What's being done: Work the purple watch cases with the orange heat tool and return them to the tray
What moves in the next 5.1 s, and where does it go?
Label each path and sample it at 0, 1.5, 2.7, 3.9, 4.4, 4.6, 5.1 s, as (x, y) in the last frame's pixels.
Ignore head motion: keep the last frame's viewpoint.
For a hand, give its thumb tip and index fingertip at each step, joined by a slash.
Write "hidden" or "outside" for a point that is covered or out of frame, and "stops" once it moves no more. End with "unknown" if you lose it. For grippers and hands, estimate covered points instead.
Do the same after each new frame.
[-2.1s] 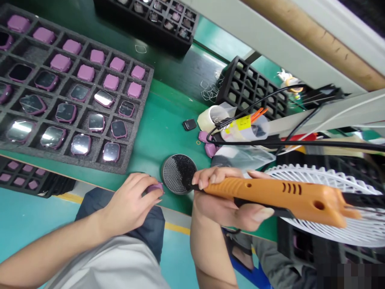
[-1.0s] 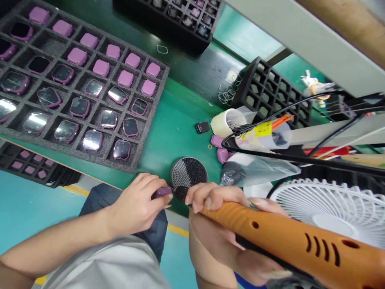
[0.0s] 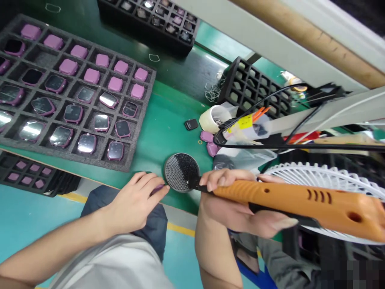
orange electric tool: (292, 202) (277, 197) (248, 209) (239, 209) (245, 204) (247, 203) (252, 199)
purple watch case: (158, 189) (159, 186) (159, 186) (158, 186) (151, 196) (97, 128) (44, 57)
left hand: (149, 198)/(169, 187) (160, 196)/(169, 190) (163, 198)/(168, 191) (162, 198)/(169, 191) (147, 191)/(162, 185) (100, 130)/(112, 121) (53, 69)/(46, 43)
right hand: (299, 225)/(267, 181) (276, 215)/(248, 175) (250, 239)/(217, 185) (273, 242)/(210, 185) unknown

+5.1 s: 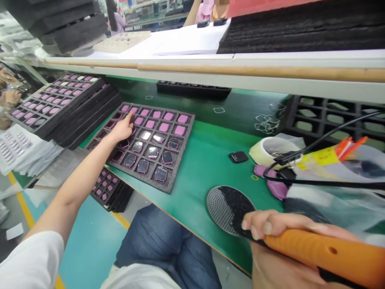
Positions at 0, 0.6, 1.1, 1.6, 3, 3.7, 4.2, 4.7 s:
orange electric tool: (322, 251) outside outside outside outside outside outside (251, 171)
left hand: (132, 124)/(131, 112) (248, 258)/(247, 236) (241, 228)/(240, 227) (228, 215)/(228, 226) (239, 220)/(239, 220) (226, 205)/(231, 206) (223, 200)/(226, 203) (225, 198)/(223, 184)

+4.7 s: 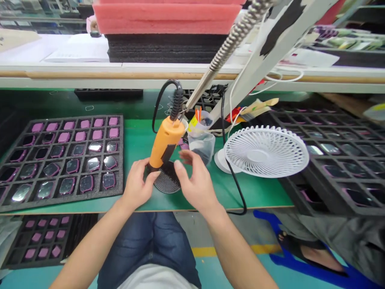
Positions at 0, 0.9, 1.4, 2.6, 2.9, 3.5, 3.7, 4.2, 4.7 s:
orange electric tool: (165, 144) (152, 141) (151, 142) (154, 145) (152, 144) (149, 142) (146, 141) (148, 142) (153, 143)
round perforated screw tray: (168, 177) (168, 173) (169, 171) (162, 177) (162, 174) (166, 169) (168, 171) (163, 176) (165, 177)
left hand: (158, 171)/(155, 161) (149, 167)/(145, 160) stops
right hand: (176, 167)/(177, 152) (164, 188)/(168, 155) (164, 184)/(169, 158) (159, 189)/(164, 161) (159, 186)/(164, 157) (159, 184)/(165, 155) (160, 184)/(168, 155) (157, 189)/(166, 159) (161, 188)/(167, 158)

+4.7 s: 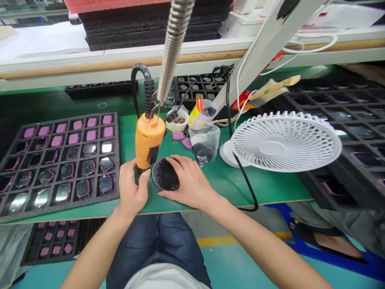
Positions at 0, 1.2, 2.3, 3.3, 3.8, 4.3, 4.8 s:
right hand: (162, 188)/(166, 156) (160, 186)/(168, 157) (155, 191)/(165, 158) (155, 185)/(165, 157) (164, 184)/(166, 154) (152, 190)/(162, 159) (173, 193)/(160, 160)

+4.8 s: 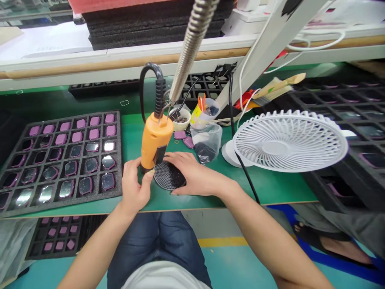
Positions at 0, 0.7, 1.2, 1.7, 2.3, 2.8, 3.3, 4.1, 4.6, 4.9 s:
orange electric tool: (156, 141) (193, 168) (208, 164) (225, 160) (209, 162) (201, 162) (207, 166) (191, 171) (178, 174) (179, 175)
purple watch case: (61, 139) (61, 139) hidden hidden (157, 193) (158, 194) stops
left hand: (151, 171)/(145, 160) (163, 194)/(158, 177) (68, 138)/(58, 133) unknown
right hand: (173, 192)/(161, 159) (177, 182)/(172, 165) unknown

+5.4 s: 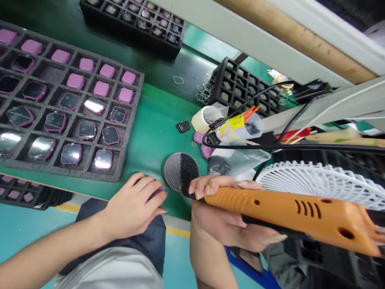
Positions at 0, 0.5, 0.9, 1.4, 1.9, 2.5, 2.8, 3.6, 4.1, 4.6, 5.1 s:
orange electric tool: (286, 212) (279, 208) (279, 230) (268, 225) (253, 233) (283, 217) (281, 215) (273, 227) (260, 222) (244, 221) (282, 224)
right hand: (294, 238)/(242, 186) (292, 239)/(239, 188) outside/(240, 199) (316, 273)/(230, 195) (265, 257)/(219, 196) (309, 251)/(240, 188) (299, 245)/(236, 190) (313, 269)/(248, 200) (301, 264)/(230, 195) (278, 262)/(218, 196) (339, 273)/(244, 190)

